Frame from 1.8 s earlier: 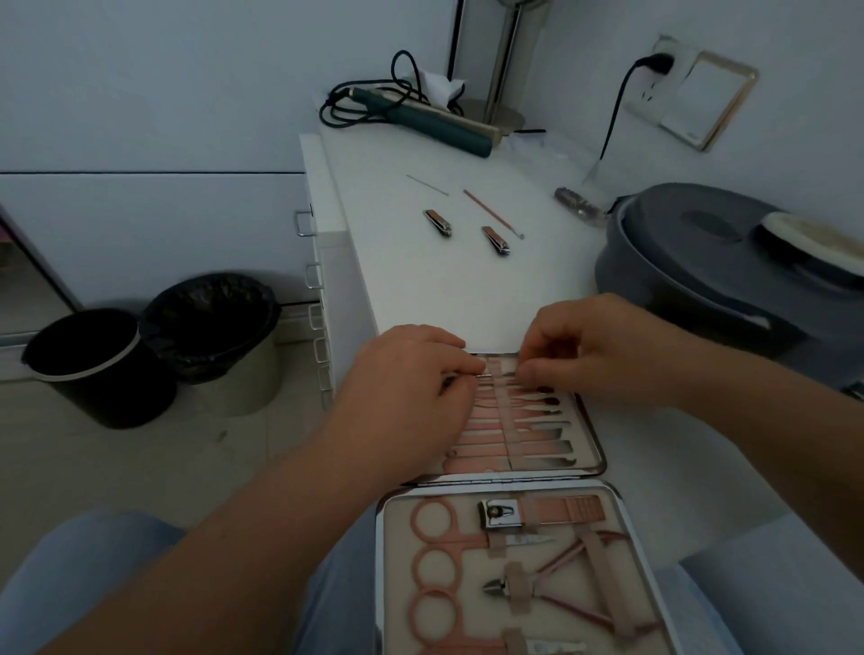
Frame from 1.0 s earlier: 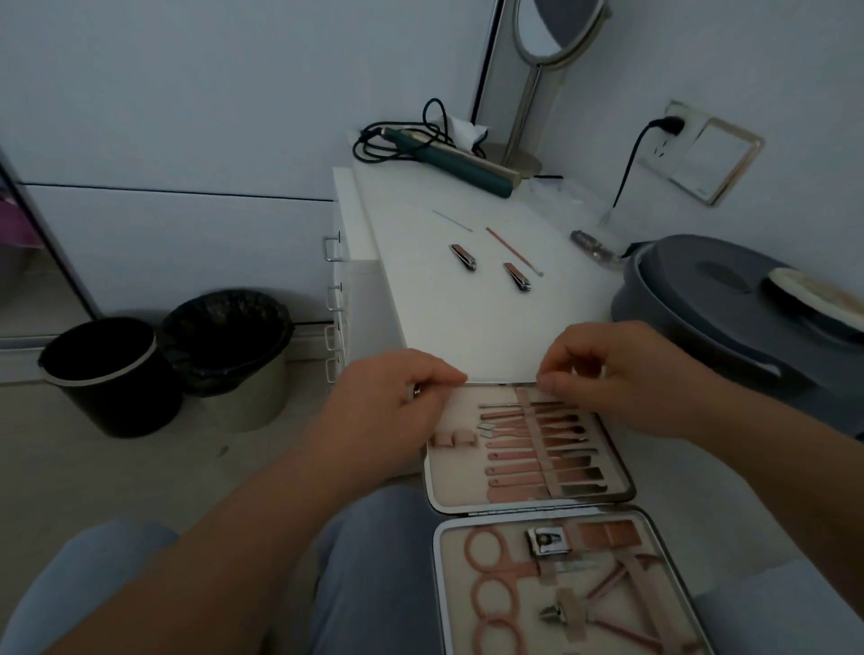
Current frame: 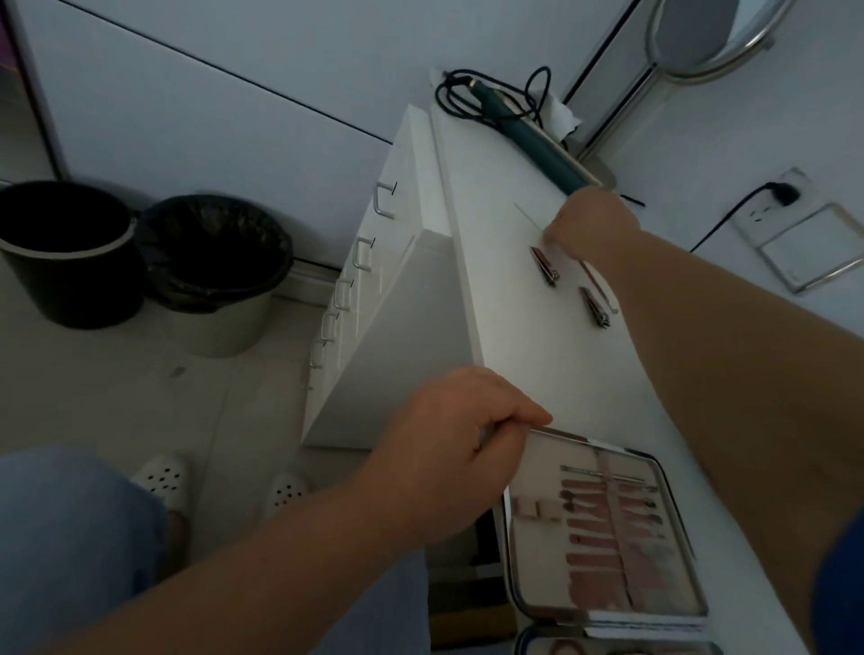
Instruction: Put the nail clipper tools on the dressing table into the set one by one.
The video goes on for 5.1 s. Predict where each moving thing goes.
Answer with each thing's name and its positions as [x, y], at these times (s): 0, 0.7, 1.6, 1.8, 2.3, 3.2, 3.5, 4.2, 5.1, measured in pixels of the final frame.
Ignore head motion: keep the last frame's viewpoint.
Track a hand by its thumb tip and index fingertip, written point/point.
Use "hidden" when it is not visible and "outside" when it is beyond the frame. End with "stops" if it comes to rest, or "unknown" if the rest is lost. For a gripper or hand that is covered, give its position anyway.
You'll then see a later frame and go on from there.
cream manicure set case: [610, 621] [610, 610] [629, 629] [629, 629] [597, 607] [593, 607] [592, 604] [590, 600] [605, 614]
thin silver needle tool: [532, 219] [554, 261] [647, 497] [643, 474] [646, 481] [633, 479] [622, 469] [611, 469] [597, 467]
left hand: [522, 412]/[556, 407] [540, 424]/[563, 414] [639, 468]/[644, 500] [630, 467]/[613, 476] [619, 479]/[617, 464] [622, 495]/[629, 457] [617, 495]/[629, 458] [605, 474]/[605, 455] [537, 421]/[558, 424]
right hand: [561, 233]/[569, 239] [563, 305]/[564, 322] [676, 527]/[670, 544] [675, 487]/[671, 512] [692, 488]/[690, 507] [667, 474]/[658, 483] [648, 459]/[624, 448] [634, 462]/[620, 457] [614, 330]/[615, 338]

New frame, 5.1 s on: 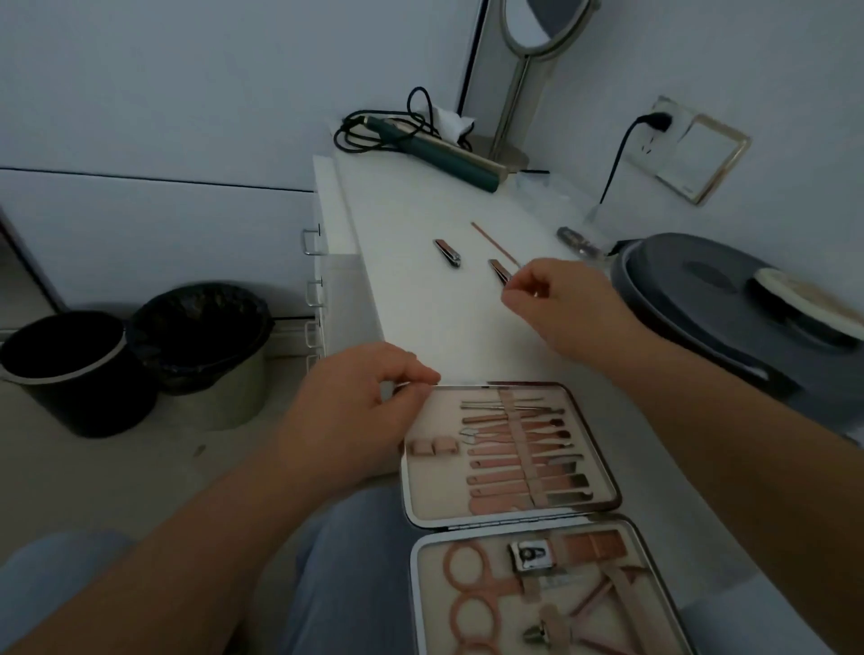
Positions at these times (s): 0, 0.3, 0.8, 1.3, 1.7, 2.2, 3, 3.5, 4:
rose-gold ear pick: [498, 246] [498, 246] [496, 243] [506, 259] [543, 365] [563, 400] [525, 396] [506, 398] [487, 397]
left hand: [426, 377]/[445, 375] [418, 383]/[439, 373] [417, 385]/[440, 375] [419, 388]/[436, 370] [413, 397]/[420, 389] [412, 395]/[423, 386] [415, 393]/[422, 389] [418, 392]/[427, 394] [420, 388]/[444, 367]
right hand: [497, 285]/[497, 291] [521, 247]/[523, 258] [520, 253]/[527, 268] [533, 277]/[526, 285] [583, 382]/[573, 385] [611, 397]/[604, 406] [567, 399]/[560, 411] [535, 385]/[513, 376] [522, 400]/[502, 390]

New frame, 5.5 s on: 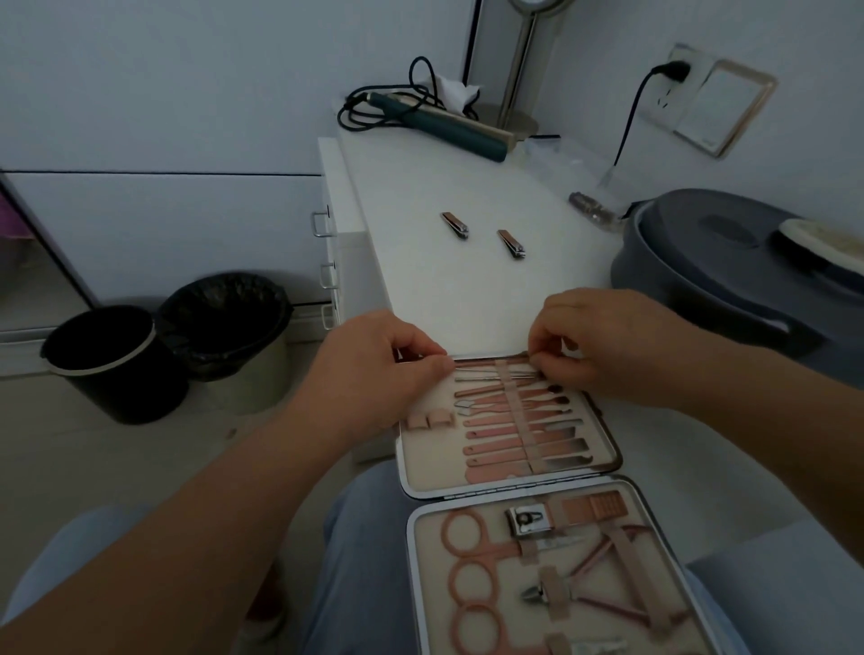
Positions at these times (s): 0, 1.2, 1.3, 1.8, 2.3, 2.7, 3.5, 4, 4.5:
cream manicure set case: [516, 488] [522, 478] [521, 479] [524, 481] [525, 483] [535, 479] [540, 468] [542, 463] [543, 456]
rose-gold ear pick: [493, 362] [512, 357] [501, 352] stops
small rose-gold nail clipper: [512, 243] [512, 243] [512, 243] [512, 243] [508, 244] [490, 257] [453, 357] [444, 358] [453, 351]
left hand: [456, 355]/[456, 364] [479, 377]/[466, 335] [478, 375]/[467, 337] [427, 349]/[429, 336] [415, 362]/[424, 357] [418, 357]/[432, 356] [455, 446]/[432, 359] [469, 471]/[443, 367] [473, 457]/[442, 370]
right hand: [527, 356]/[522, 355] [547, 372]/[538, 350] [547, 372]/[538, 351] [502, 273]/[509, 260] [517, 244]/[523, 261] [500, 246]/[496, 238] [448, 336]/[450, 319] [431, 329]/[428, 321] [438, 324]/[434, 314]

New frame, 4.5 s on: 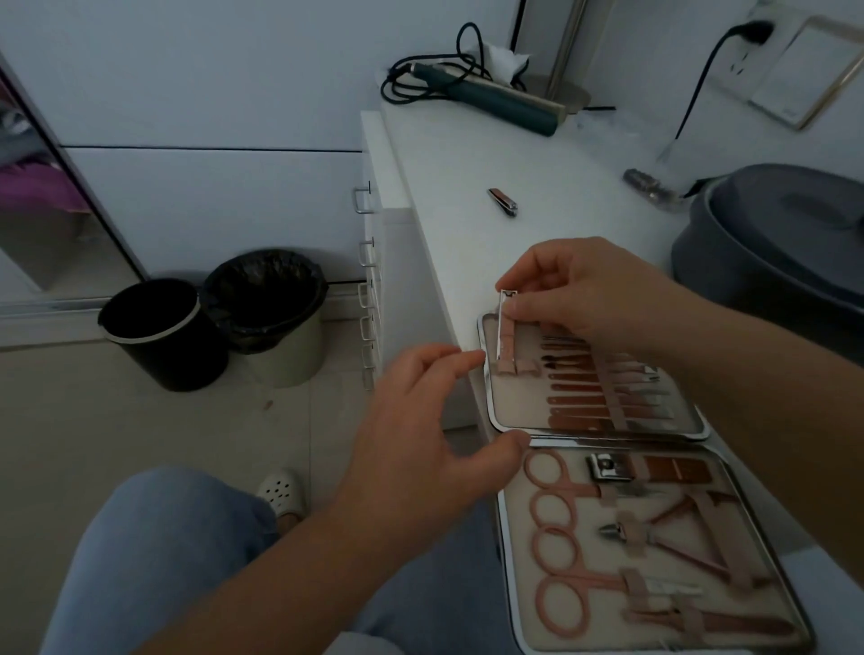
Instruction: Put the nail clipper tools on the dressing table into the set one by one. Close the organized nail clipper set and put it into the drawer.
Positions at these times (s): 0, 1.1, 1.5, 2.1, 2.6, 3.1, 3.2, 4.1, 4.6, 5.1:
cream manicure set case: [603, 440] [605, 441] [605, 438] [599, 433] [598, 437] [601, 437] [601, 438] [602, 438] [600, 438] [619, 451]
small rose-gold nail clipper: [508, 330] [511, 376] [512, 379] [509, 371] stops
slanted rose-gold nail clipper: [504, 201] [504, 201] [504, 201] [501, 198] [512, 202] [544, 304] [540, 309] [524, 347] [531, 379] [538, 386]
left hand: [530, 438]/[494, 349] [526, 430]/[505, 334] [529, 427]/[505, 336] [512, 371]/[508, 319] [520, 375]/[513, 332] [532, 390]/[518, 341] [533, 391]/[521, 340] [531, 389]/[517, 333] [531, 386]/[511, 333] [477, 442]/[514, 392]
right hand: [491, 301]/[487, 291] [509, 343]/[488, 319] [507, 352]/[471, 334] [499, 205]/[519, 209] [519, 194]/[521, 198] [549, 280]/[546, 266] [543, 285]/[542, 277] [510, 318]/[496, 309] [516, 345]/[496, 345] [623, 414]/[610, 378]

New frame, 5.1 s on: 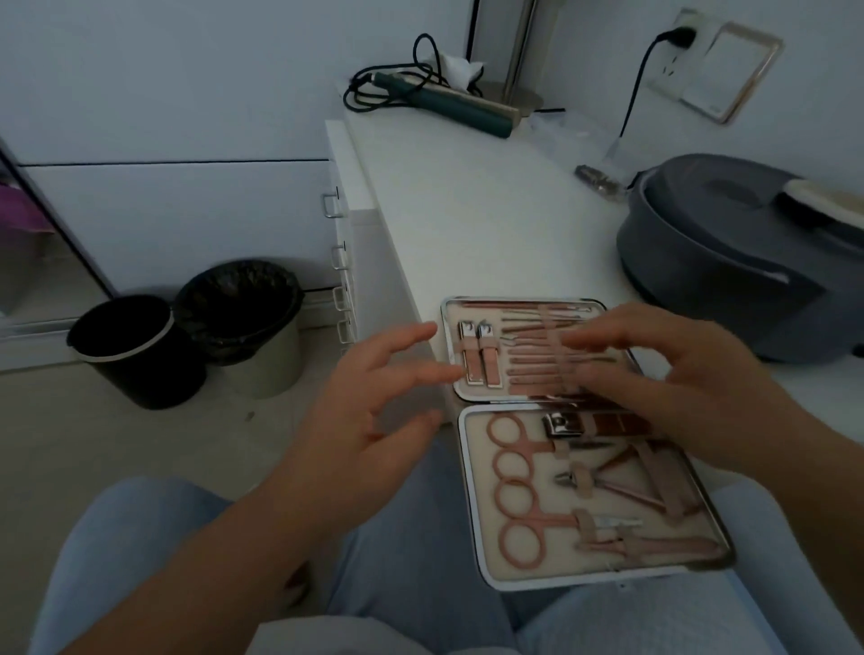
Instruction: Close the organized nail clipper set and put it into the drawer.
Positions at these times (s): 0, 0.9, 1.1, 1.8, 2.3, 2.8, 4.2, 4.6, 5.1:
cream manicure set case: [560, 402] [578, 348] [551, 322] [539, 359] [539, 373] [540, 256] [513, 324] stops
left hand: [439, 409]/[469, 361] [526, 343]/[514, 314] [516, 317]/[490, 281] [491, 310]/[482, 264] [528, 296]/[516, 307] [537, 242]/[536, 212] [209, 412]/[216, 406] [249, 414]/[253, 414] [28, 282]/[30, 291]
right hand: [561, 369]/[550, 340] [650, 315]/[656, 308] [613, 254]/[618, 278] [575, 287]/[571, 290] [593, 312]/[555, 308] [578, 254]/[587, 225] [334, 259]/[341, 208] [350, 259]/[353, 201] [351, 224]/[351, 193]

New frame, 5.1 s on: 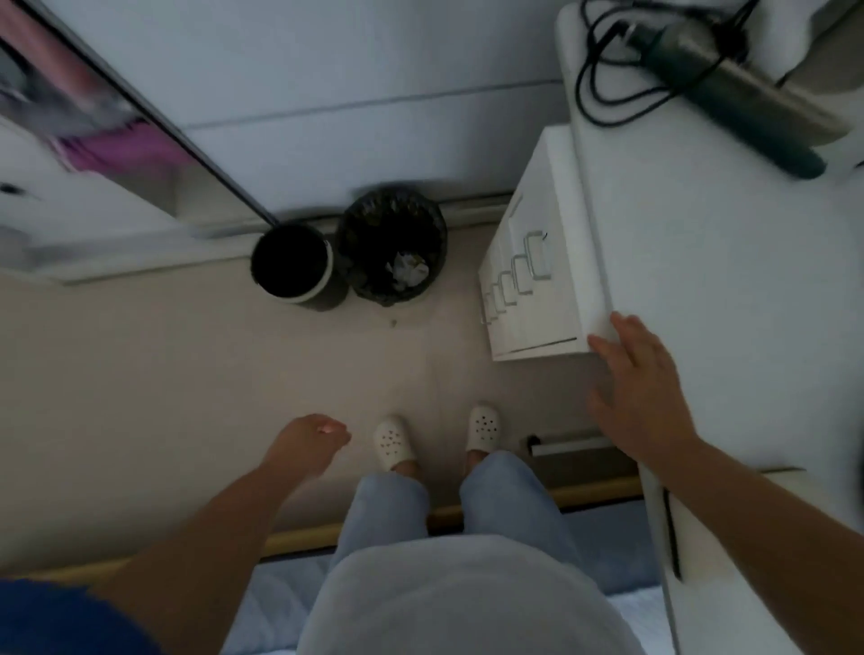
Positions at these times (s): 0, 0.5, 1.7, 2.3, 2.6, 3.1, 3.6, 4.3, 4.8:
cream manicure set case: [736, 533] [736, 533] [736, 533] [736, 533] [736, 533] [736, 533] [736, 533] [736, 533] [709, 511]
white drawer with metal handle: [528, 275] [528, 275] [531, 277] [510, 285] [496, 284] [497, 277] [503, 266] [515, 269] [515, 269]
left hand: [347, 433]/[346, 433] [308, 304]/[308, 304] [534, 230]/[538, 228] [479, 252]/[479, 259] [448, 254]/[448, 257] [429, 255]/[430, 255] [439, 215]/[431, 221] [644, 429]/[638, 436] [685, 498]/[674, 497]
right hand: [595, 399]/[595, 349] [598, 415]/[598, 399] [541, 268]/[541, 268] [481, 284]/[475, 277] [445, 291]/[440, 284] [432, 297]/[432, 295] [471, 337]/[460, 337] [779, 551]/[799, 557] [768, 523]/[804, 529]

